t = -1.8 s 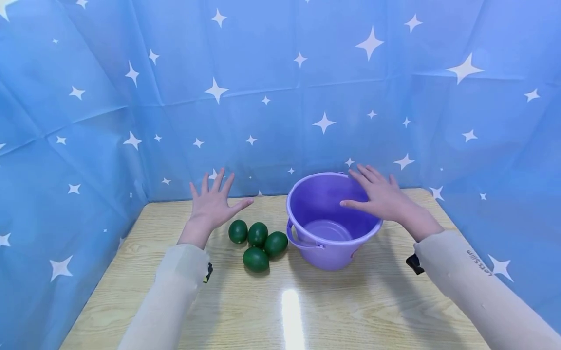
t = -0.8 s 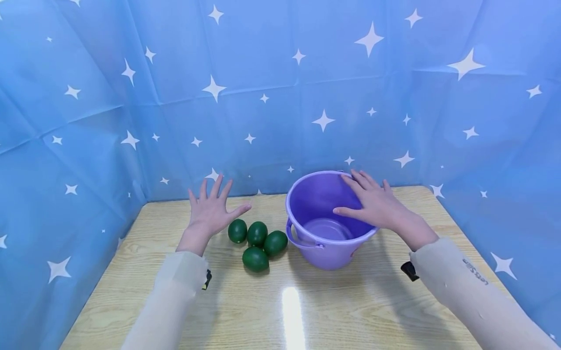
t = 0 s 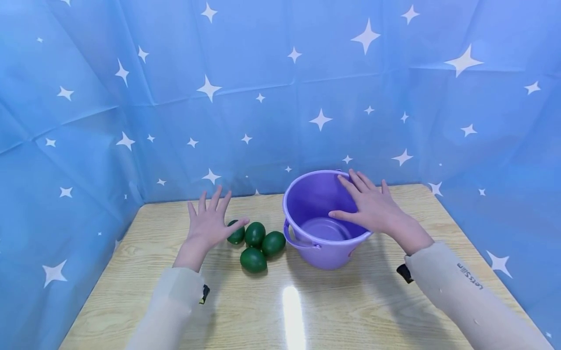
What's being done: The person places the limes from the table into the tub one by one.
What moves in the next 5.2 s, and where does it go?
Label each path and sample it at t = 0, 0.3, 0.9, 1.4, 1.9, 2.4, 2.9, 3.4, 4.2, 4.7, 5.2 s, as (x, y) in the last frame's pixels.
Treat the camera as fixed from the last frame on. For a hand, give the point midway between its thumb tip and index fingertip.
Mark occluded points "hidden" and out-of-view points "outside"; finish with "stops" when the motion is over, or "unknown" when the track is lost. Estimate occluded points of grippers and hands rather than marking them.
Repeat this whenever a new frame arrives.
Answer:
left hand: (246, 205) (246, 209) (250, 227) (253, 239) (257, 249) (261, 257) (261, 261) stops

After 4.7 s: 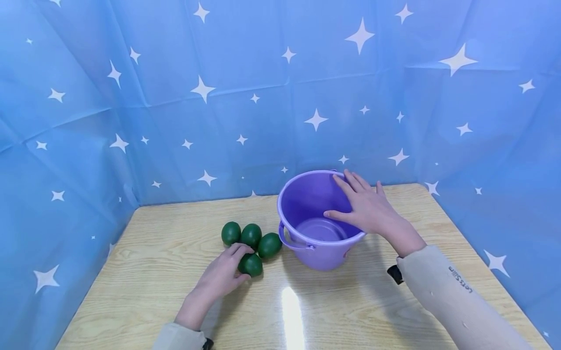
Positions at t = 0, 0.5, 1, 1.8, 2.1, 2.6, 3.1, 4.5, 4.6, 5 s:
green lime: (250, 264) (250, 265) (251, 265) (248, 258) (248, 255) (249, 249) (250, 244) (251, 235) stops
left hand: (258, 265) (259, 265) (259, 265) (256, 259) (256, 256) (257, 249) (257, 245) (258, 237) stops

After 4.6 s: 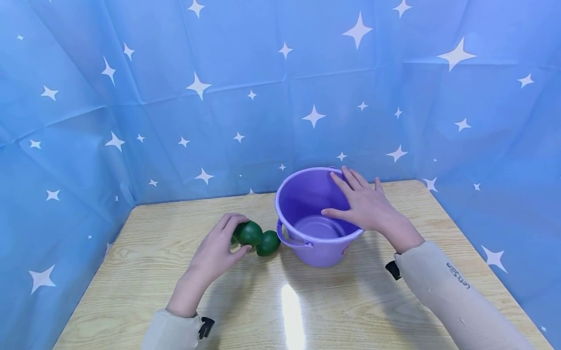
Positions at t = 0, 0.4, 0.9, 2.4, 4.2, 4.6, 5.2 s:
green lime: (249, 233) (249, 231) (250, 225) (258, 208) (265, 204) (267, 204) (271, 203)
left hand: (256, 235) (256, 232) (256, 225) (264, 211) (272, 205) (274, 205) (278, 204)

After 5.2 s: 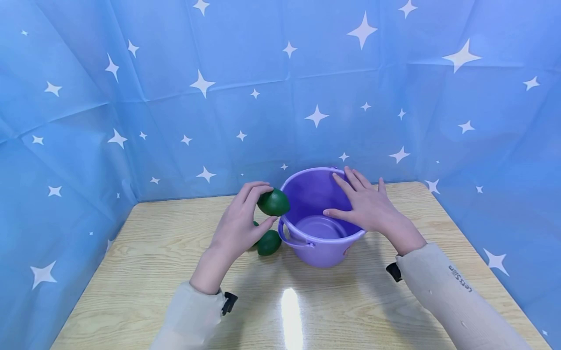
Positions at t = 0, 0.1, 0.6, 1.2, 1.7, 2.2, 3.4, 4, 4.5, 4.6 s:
green lime: (273, 202) (274, 202) (278, 201) (281, 200) (285, 200) (287, 201) (290, 201) stops

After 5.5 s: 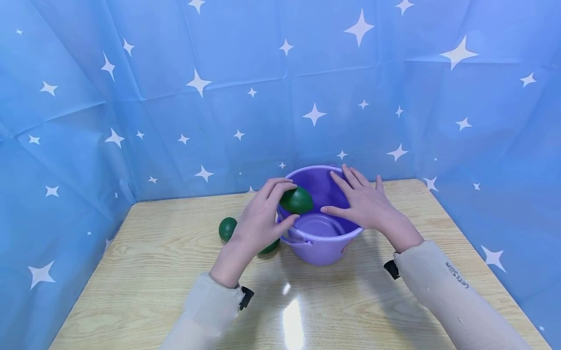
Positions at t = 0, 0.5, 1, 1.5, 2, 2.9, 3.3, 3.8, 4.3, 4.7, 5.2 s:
green lime: (296, 201) (297, 201) (298, 202) (298, 202) (300, 210) (315, 219) stops

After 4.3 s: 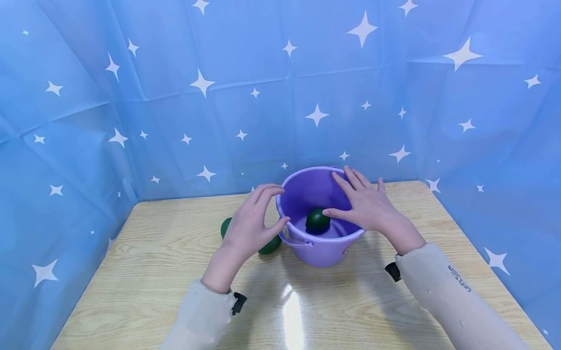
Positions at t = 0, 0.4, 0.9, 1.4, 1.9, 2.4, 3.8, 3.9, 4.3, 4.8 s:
left hand: (293, 205) (291, 207) (289, 210) (286, 213) (284, 218) (280, 224) (263, 229) (262, 229) (258, 230) (253, 231)

